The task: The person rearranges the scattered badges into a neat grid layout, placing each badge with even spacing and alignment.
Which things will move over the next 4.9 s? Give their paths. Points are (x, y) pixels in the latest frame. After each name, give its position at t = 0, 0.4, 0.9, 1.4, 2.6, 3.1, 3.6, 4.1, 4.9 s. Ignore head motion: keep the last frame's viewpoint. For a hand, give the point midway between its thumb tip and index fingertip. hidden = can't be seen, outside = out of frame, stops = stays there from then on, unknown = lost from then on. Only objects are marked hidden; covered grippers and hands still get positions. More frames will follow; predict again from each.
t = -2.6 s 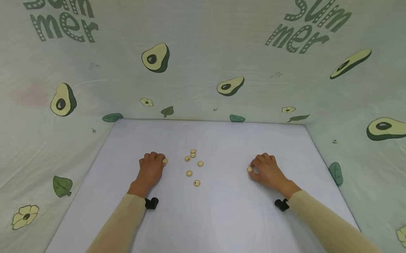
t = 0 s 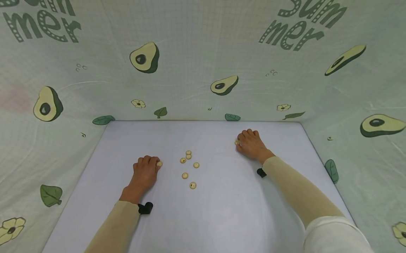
round cream badge: hidden hidden hidden hidden (255, 156) (255, 157) (253, 154) (247, 150) (234, 145)
right hand: (241, 142) (243, 142) (244, 144) (251, 146) (260, 158) (258, 159) (257, 155) (252, 151) (238, 145)

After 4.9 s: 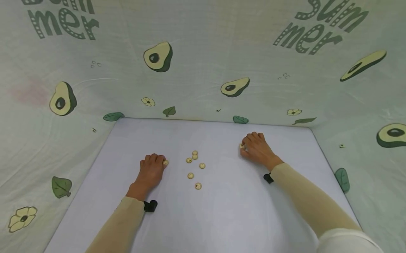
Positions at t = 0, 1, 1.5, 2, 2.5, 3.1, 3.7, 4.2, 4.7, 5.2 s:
round cream badge: (242, 147) (230, 145) stops
round cream badge: (202, 166) (202, 166) (202, 166) (202, 166) (202, 166) (204, 164) (205, 163) (206, 160) (216, 147) (214, 143)
right hand: (246, 147) (233, 145) (233, 146) (217, 154) (204, 166) (206, 165) (207, 165) (208, 162) (218, 148) (215, 144)

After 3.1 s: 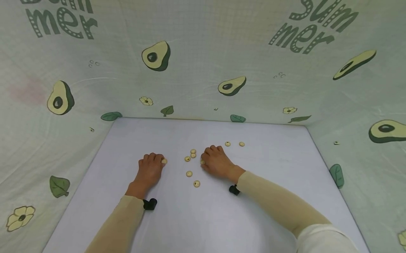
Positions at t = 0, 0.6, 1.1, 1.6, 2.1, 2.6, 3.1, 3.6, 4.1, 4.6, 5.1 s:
round cream badge: (202, 162) (203, 162) (204, 158) (214, 145) (211, 141) stops
right hand: (204, 164) (205, 163) (206, 160) (216, 146) (213, 143) (212, 143) (212, 143) (212, 141) (214, 143) (209, 158) (198, 179)

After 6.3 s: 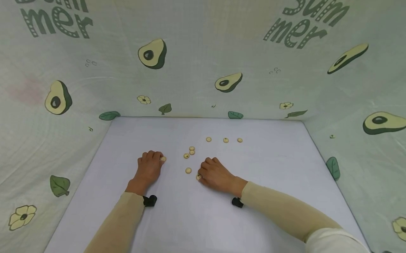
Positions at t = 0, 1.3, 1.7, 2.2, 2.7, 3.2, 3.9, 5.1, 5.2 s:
round cream badge: (199, 177) (200, 175) (208, 164) (232, 155) (246, 154) (245, 153) stops
right hand: (200, 179) (204, 175) (213, 164) (236, 156) (249, 155) (248, 155) stops

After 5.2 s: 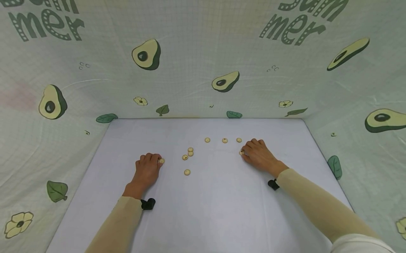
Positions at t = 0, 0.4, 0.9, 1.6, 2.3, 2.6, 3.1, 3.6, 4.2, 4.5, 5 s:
round cream badge: (187, 172) (187, 172) (187, 172) (187, 172) (187, 172) (186, 172) (188, 169) (189, 169) (189, 169) (190, 169) (193, 165)
right hand: (245, 154) (245, 154) (239, 150) (209, 155) (186, 171) (187, 174) (189, 169) (190, 170) (190, 172) (191, 171) (195, 166)

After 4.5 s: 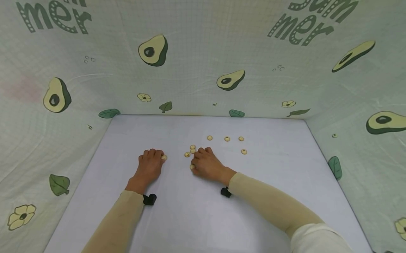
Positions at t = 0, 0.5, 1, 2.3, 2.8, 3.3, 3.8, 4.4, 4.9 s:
round cream badge: (192, 167) (196, 162) (205, 157) (230, 149) (229, 150) (228, 150) (228, 150) (228, 150) hidden
right hand: (194, 169) (198, 163) (208, 158) (233, 151) (231, 151) (230, 151) (230, 152) (230, 150) (212, 141)

